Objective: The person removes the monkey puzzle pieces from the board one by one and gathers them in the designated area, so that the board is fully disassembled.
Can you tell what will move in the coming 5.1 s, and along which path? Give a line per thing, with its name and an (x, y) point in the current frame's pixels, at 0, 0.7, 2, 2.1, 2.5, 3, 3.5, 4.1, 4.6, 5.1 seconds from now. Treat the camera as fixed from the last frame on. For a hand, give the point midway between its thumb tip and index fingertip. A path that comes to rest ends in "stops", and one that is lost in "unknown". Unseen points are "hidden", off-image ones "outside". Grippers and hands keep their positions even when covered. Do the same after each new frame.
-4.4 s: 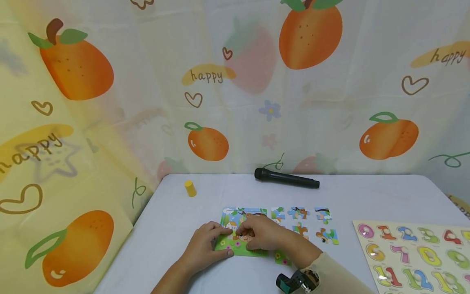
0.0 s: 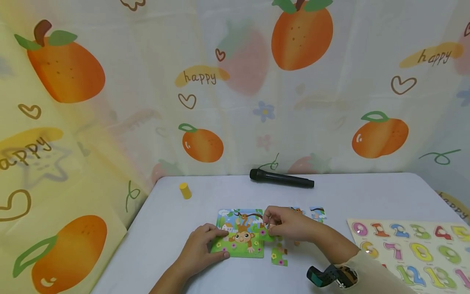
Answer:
green grass and flower puzzle piece: (267, 234) (296, 251) (300, 260) stops
right hand: (263, 227) (292, 243) (297, 253) (297, 251) (288, 246) (268, 233) (249, 233) (246, 242) (247, 243) (245, 238)

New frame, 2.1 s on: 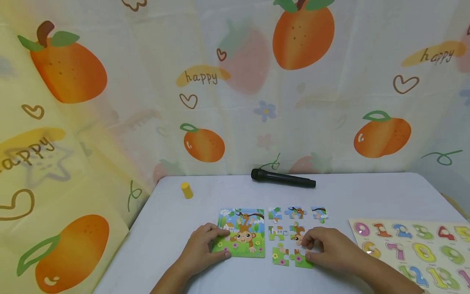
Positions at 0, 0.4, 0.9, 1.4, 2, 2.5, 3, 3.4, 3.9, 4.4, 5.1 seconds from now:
monkey arm corner puzzle piece: (256, 248) (256, 248) (256, 248) (256, 248) (255, 248) (254, 243) (254, 241) (261, 240) (284, 241) (313, 244) (334, 258)
right hand: (298, 251) (289, 246) (269, 232) (250, 233) (248, 242) (249, 242) (246, 238) (252, 236) (275, 237) (302, 240) (323, 253)

